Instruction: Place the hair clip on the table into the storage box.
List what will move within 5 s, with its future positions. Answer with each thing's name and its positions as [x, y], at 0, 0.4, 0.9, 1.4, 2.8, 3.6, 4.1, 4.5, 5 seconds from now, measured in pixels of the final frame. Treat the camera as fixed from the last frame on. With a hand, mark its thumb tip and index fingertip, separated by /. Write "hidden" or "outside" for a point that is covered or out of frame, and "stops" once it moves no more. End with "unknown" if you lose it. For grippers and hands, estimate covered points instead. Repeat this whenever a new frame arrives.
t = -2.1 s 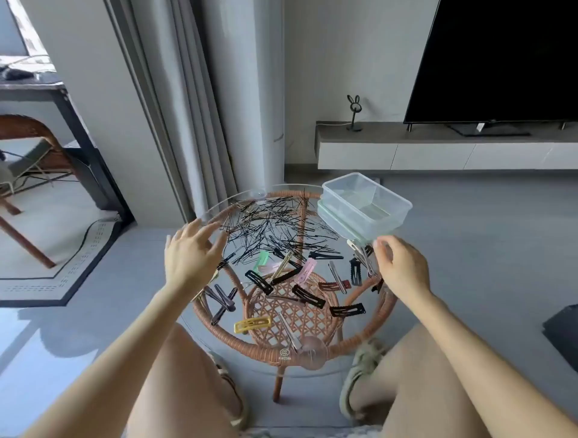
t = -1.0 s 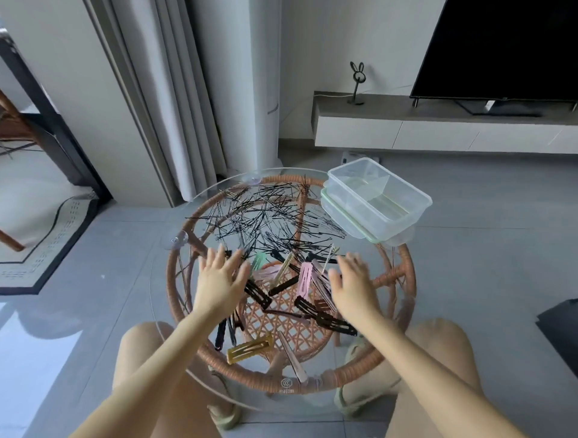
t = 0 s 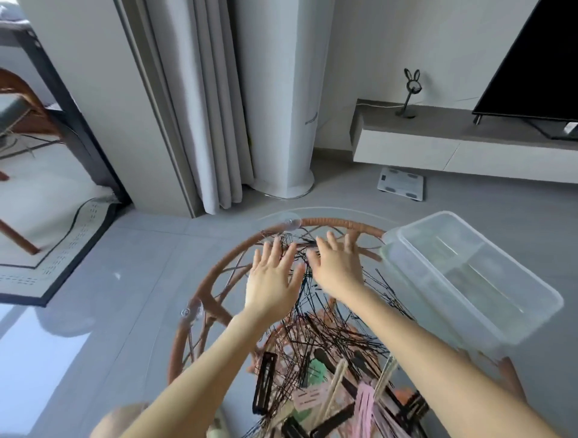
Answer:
pile of black hairpins: [321, 312] [315, 303] [312, 308] [321, 316] [306, 304] stops
yellow hair clip: outside outside outside outside outside hidden hidden outside [527, 292]
reddish-brown hair clip: hidden hidden hidden hidden hidden hidden hidden [501, 414] [508, 303]
pink hair clip: [364, 411] [364, 411] [364, 411] [364, 411] [364, 411] [350, 414] [365, 435] stops
black rectangular hair clip: [294, 430] [294, 430] [294, 430] [294, 430] [294, 430] [310, 433] outside stops
left hand: [304, 261]/[294, 237] [253, 229]/[252, 224] [288, 247]/[289, 233] [330, 282]/[328, 261] outside/[282, 417] outside outside outside/[325, 436] [507, 260]/[489, 259]
right hand: [308, 249]/[318, 231] [295, 227]/[295, 212] [285, 290]/[276, 277] [363, 324]/[363, 299] outside/[449, 404] outside/[361, 419] outside [496, 413]/[502, 433] [519, 298]/[517, 301]

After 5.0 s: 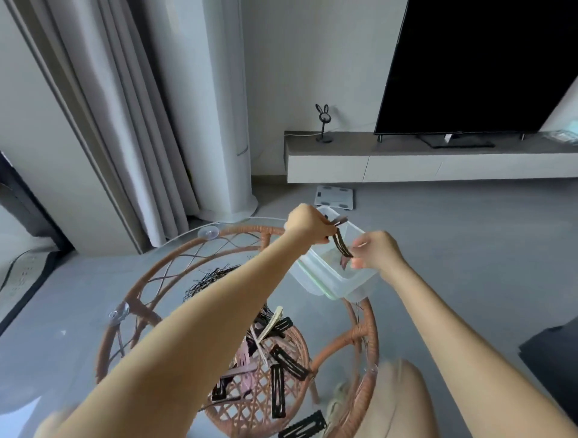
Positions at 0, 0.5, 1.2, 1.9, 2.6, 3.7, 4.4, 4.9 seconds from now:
reddish-brown hair clip: [348, 257] [342, 262] [332, 271] [332, 271] hidden hidden hidden hidden
black rectangular hair clip: [303, 427] [303, 427] [291, 418] [288, 411] [284, 401] stops
black rectangular hair clip: [277, 390] [277, 390] [291, 394] [305, 359] [338, 257] hidden hidden hidden
left hand: [335, 227]/[330, 229] [325, 244]/[326, 238] [240, 403]/[245, 372] [222, 369]/[221, 364] [335, 229]/[333, 223] [195, 389]/[204, 383] [192, 401]/[195, 401] [264, 309]/[266, 305]
right hand: [354, 252]/[349, 254] [337, 280]/[334, 269] [294, 426]/[273, 386] [308, 359]/[320, 359] [376, 268]/[370, 270] [264, 343]/[262, 330] [297, 343]/[293, 342] [355, 248]/[352, 242]

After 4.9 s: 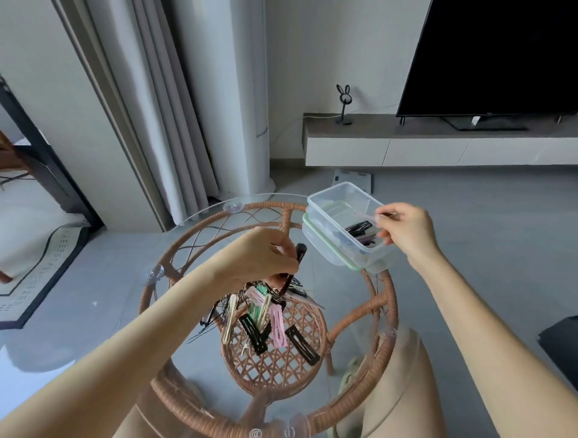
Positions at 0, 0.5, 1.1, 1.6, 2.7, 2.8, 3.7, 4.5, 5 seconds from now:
pink hair clip: [277, 325] [277, 325] [278, 324] [284, 312] hidden hidden hidden hidden hidden
pale pink hair clip: [256, 296] [256, 296] [256, 296] [256, 296] [256, 296] [256, 296] [256, 296] [262, 296] [268, 298]
black rectangular hair clip: [303, 345] [303, 345] [303, 345] [303, 345] [303, 345] [303, 345] [302, 387] [282, 335] [271, 308]
black rectangular hair clip: [211, 307] [211, 307] [211, 307] [211, 307] hidden hidden [212, 304] [229, 299] [240, 295]
left hand: [293, 268]/[294, 264] [368, 218]/[359, 225] [266, 349]/[247, 301] [250, 332]/[256, 330] [364, 220]/[366, 215] [357, 219]/[359, 212] [217, 310]/[200, 311] [236, 290]/[228, 299] [247, 303]/[232, 312]
right hand: [379, 219]/[375, 214] [394, 242]/[386, 244] [263, 342]/[273, 293] [290, 328]/[282, 322] [396, 219]/[388, 221] [390, 226]/[385, 228] [285, 361]/[302, 355] [266, 308]/[279, 298] [286, 309]/[278, 295]

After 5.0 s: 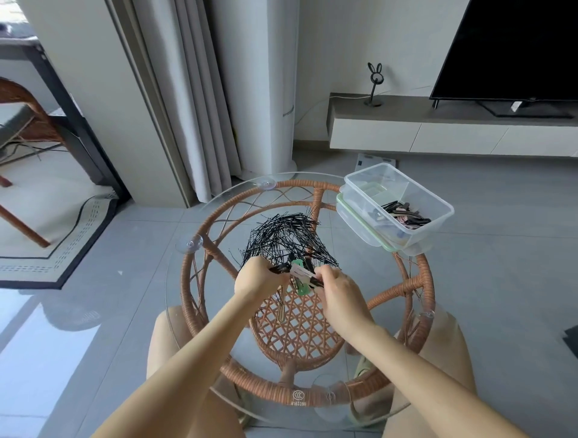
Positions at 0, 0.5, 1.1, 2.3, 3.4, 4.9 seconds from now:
green hair clip: [301, 282] [301, 282] hidden [292, 261] [348, 213] [385, 222]
pale pink hair clip: [303, 274] [315, 303] [315, 303] [324, 308] [413, 226] [412, 217]
black rectangular hair clip: [316, 281] [378, 251] hidden hidden hidden hidden
black rectangular hair clip: [279, 268] [295, 232] [407, 185] hidden hidden hidden
left hand: [285, 277]/[272, 284] [305, 237]/[292, 251] [402, 192]/[398, 193] [322, 278]/[295, 278] [338, 212]/[343, 217] [279, 229]/[283, 229]
right hand: [324, 285]/[316, 271] [366, 254]/[368, 246] [434, 203]/[423, 197] [343, 290]/[345, 286] [401, 222]/[407, 217] [388, 225]/[379, 233]

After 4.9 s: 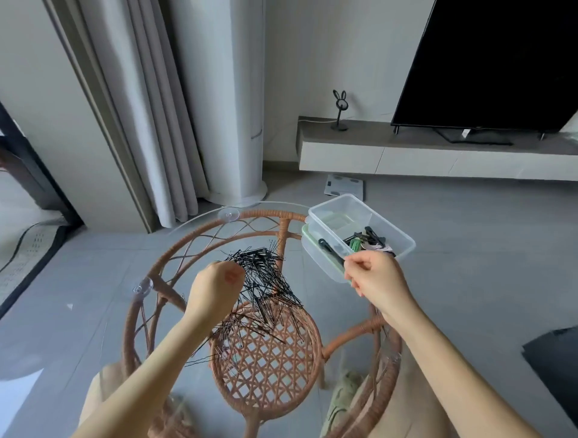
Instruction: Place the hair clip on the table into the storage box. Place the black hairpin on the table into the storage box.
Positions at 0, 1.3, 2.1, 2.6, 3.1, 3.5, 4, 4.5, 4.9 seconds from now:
pile of black hairpins: [257, 289] [255, 291] [244, 305] [240, 324] [253, 333] [252, 330] [245, 321] [263, 326] [263, 326]
small bunch of black hairpins: hidden hidden hidden hidden hidden hidden hidden [296, 289] [327, 219]
small bunch of black hairpins: hidden hidden hidden hidden hidden hidden hidden [237, 302] [258, 259]
left hand: [238, 271]/[243, 270] [282, 248]/[289, 242] [237, 263]/[244, 254] [222, 285]/[235, 276] [231, 310]/[222, 291] [250, 359]/[195, 314] [248, 346]/[240, 331] [230, 300]/[230, 301] [248, 251]/[249, 257]
right hand: [351, 265]/[343, 275] [286, 252]/[283, 238] [289, 272]/[285, 264] [277, 282]/[274, 273] [246, 308]/[233, 296] [288, 373]/[294, 294] [284, 333]/[282, 312] [303, 296]/[308, 285] [337, 234]/[338, 240]

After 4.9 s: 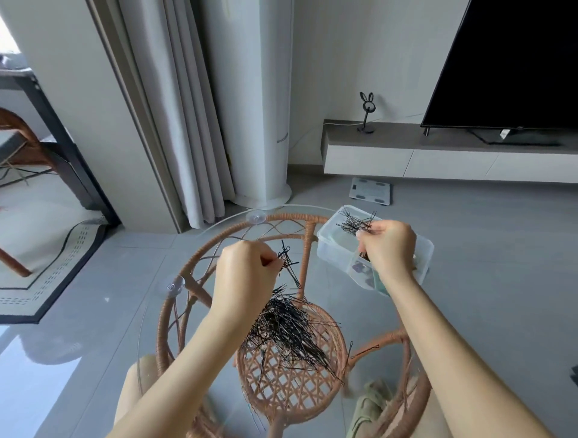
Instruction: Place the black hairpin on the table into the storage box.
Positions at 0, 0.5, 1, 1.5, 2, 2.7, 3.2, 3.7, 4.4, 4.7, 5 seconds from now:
small bunch of black hairpins: [356, 224] [340, 238] [342, 240] [344, 241] [344, 241] [344, 241] [344, 241] [344, 241] [344, 241] [344, 241] hidden
small bunch of black hairpins: [287, 262] [327, 224] hidden hidden hidden hidden hidden hidden hidden hidden hidden
bunch of black hairpins: hidden hidden hidden hidden hidden hidden hidden [270, 293] [293, 238] [337, 221] [351, 238]
left hand: [277, 253]/[278, 260] [313, 213]/[315, 224] [337, 223]/[348, 227] [345, 212]/[334, 227] [262, 287]/[256, 270] [277, 319]/[266, 291] [279, 328]/[274, 303] [262, 297]/[258, 283] [295, 233]/[294, 229] [334, 218]/[336, 213] [338, 228]/[344, 228]
right hand: [366, 239]/[367, 246] [352, 226]/[351, 229] [386, 228]/[380, 238] [373, 246]/[370, 263] [317, 302]/[331, 280] [295, 339]/[310, 299] [288, 328]/[297, 320] [310, 302]/[310, 308] [350, 225]/[352, 235] [369, 212]/[363, 225] [382, 214]/[373, 226]

